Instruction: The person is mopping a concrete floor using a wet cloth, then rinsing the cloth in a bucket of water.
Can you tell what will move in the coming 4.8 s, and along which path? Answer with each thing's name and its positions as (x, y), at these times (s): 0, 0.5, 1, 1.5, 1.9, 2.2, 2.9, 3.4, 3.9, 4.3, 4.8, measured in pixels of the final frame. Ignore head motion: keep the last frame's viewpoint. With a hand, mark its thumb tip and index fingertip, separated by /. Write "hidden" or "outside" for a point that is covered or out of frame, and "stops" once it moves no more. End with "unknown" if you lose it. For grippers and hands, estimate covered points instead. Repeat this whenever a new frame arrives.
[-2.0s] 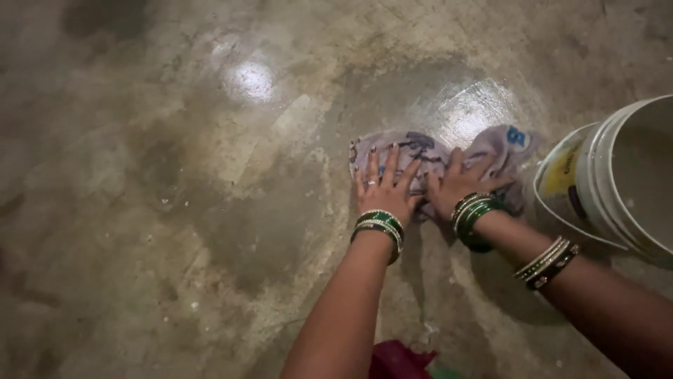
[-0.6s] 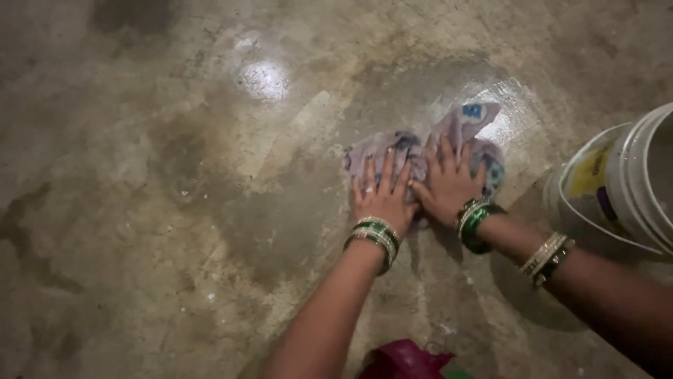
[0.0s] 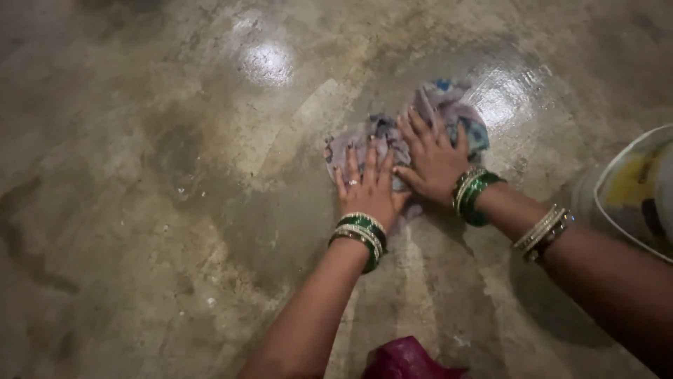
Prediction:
lilac printed cloth: (402, 144) (396, 107) (399, 150) (405, 173) (402, 123) (401, 108) (418, 191) (416, 201) (409, 186) (419, 177) (443, 230)
left hand: (410, 196)/(392, 150) (403, 153)/(384, 108) (404, 194)/(389, 151) (405, 222)/(395, 171) (414, 172)/(390, 127) (415, 155)/(391, 109) (414, 234)/(406, 184) (398, 194)/(386, 162) (398, 186)/(381, 154) (400, 179)/(381, 145) (434, 227)/(435, 182)
right hand: (396, 169)/(401, 118) (392, 131)/(396, 85) (396, 178)/(405, 132) (406, 176)/(413, 142) (394, 109)/(415, 70) (392, 109)/(408, 65) (428, 223)/(431, 179) (417, 196)/(430, 150) (411, 174)/(398, 131) (422, 151)/(432, 103) (453, 231)/(481, 189)

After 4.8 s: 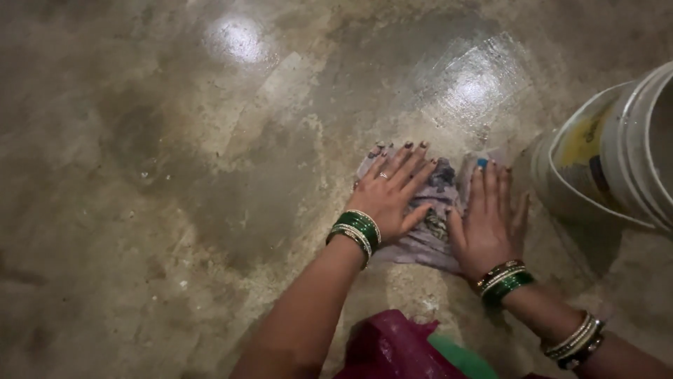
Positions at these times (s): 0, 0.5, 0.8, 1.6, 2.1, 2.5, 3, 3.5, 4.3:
lilac printed cloth: (440, 211) (442, 163) (444, 152) (466, 209) (463, 155) (458, 157) (435, 195) (326, 229) (344, 164)
left hand: (430, 207)/(433, 159) (425, 161)/(413, 120) (429, 156)/(412, 118) (456, 227)/(477, 181) (458, 178)/(447, 130) (466, 193)/(454, 133) (403, 210)/(433, 184) (285, 227)/(312, 207) (332, 197)/(329, 146)
right hand: (450, 211)/(480, 167) (445, 129)/(481, 75) (440, 122)/(463, 62) (485, 201)/(507, 155) (459, 130)/(479, 68) (457, 130)/(474, 84) (442, 174)/(467, 139) (329, 238)/(363, 206) (330, 140)/(332, 87)

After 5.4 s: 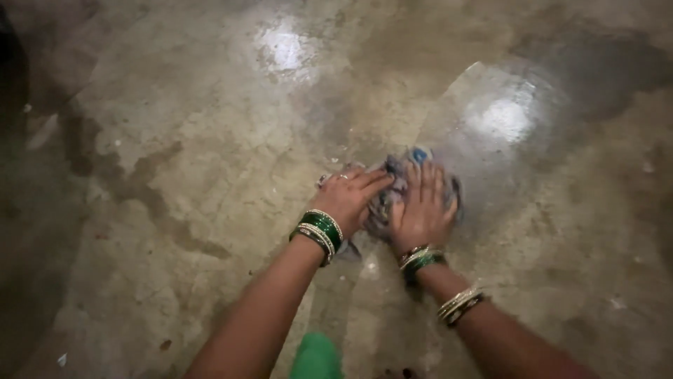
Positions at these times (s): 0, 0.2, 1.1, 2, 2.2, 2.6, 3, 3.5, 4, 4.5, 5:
lilac printed cloth: (389, 198) (388, 176) (365, 200) (390, 163) (400, 179) (351, 222) (398, 181) (420, 220) (397, 139) (407, 103) (504, 123)
left hand: (363, 204)/(390, 178) (364, 193)/(379, 158) (354, 246)/(352, 202) (371, 184)/(379, 159) (381, 211)/(386, 180) (326, 250)/(333, 227) (364, 206)/(375, 188) (374, 236)/(392, 229) (361, 170)/(374, 156) (396, 166)/(398, 126) (465, 174)/(490, 150)
right hand: (398, 204)/(413, 162) (397, 168)/(399, 125) (362, 238)/(361, 188) (395, 194)/(393, 139) (407, 214)/(408, 165) (364, 264)/(352, 217) (422, 200)/(410, 162) (455, 244)/(436, 207) (421, 141)/(403, 116) (433, 88)/(407, 76) (533, 135)/(517, 95)

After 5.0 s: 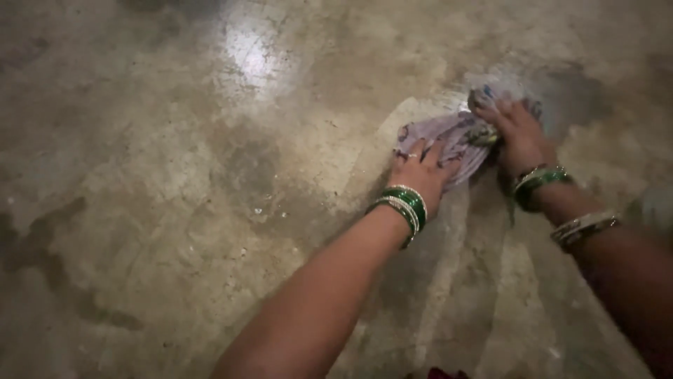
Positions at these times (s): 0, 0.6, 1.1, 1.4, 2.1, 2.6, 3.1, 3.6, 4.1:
lilac printed cloth: (468, 137) (473, 251) (664, 306) outside outside outside outside outside outside
left hand: (435, 187)/(457, 163) (449, 255)/(451, 243) (614, 323)/(604, 291) outside outside outside outside outside outside
right hand: (496, 148)/(478, 110) (496, 256)/(502, 233) outside outside outside outside outside outside outside

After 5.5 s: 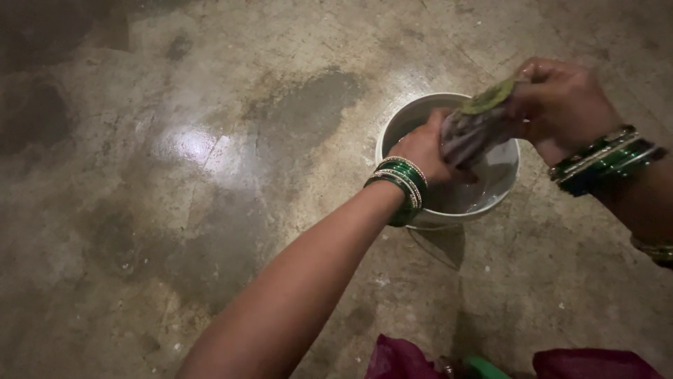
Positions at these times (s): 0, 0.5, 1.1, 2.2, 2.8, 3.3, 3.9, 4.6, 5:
lilac printed cloth: (482, 121) (469, 144) (459, 174) (445, 135) (443, 163) (457, 160) (457, 167) (460, 156) (468, 139)
left hand: (474, 183)/(448, 115) (439, 169)/(432, 145) (444, 166)/(441, 157) (427, 137)/(421, 123) (429, 119)/(447, 116) (451, 126)/(441, 133) (449, 136)/(437, 133) (431, 115)/(432, 127) (420, 110)/(424, 117)
right hand: (510, 97)/(512, 90) (495, 118)/(474, 114) (461, 211)/(462, 162) (443, 156)/(466, 114) (451, 154)/(435, 119) (436, 186)/(437, 137) (438, 191)/(441, 167) (449, 186)/(434, 151) (463, 167)/(494, 114)

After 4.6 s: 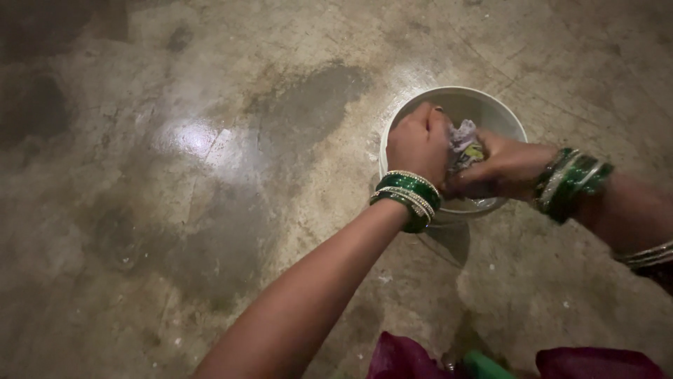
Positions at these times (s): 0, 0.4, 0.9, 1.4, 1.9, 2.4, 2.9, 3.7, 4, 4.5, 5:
lilac printed cloth: (464, 149) (472, 132) (459, 128) (460, 167) (458, 169) (460, 169) (461, 168) (458, 169) (457, 161) (372, 130) (206, 161)
left hand: (436, 109)/(437, 120) (425, 104)/(428, 110) (437, 113)/(439, 124) (447, 124)/(444, 133) (450, 126)/(445, 141) (454, 125)/(447, 142) (457, 126)/(448, 144) (457, 126)/(447, 144) (451, 127)/(438, 131) (351, 98)/(346, 83) (150, 126)/(144, 130)
right hand: (453, 179)/(438, 145) (467, 161)/(498, 108) (447, 174)/(440, 99) (442, 183)/(455, 144) (436, 187)/(452, 145) (434, 183)/(453, 158) (435, 181)/(454, 173) (434, 189)/(459, 178) (434, 168)/(444, 139) (374, 171)/(381, 101) (274, 143)/(282, 133)

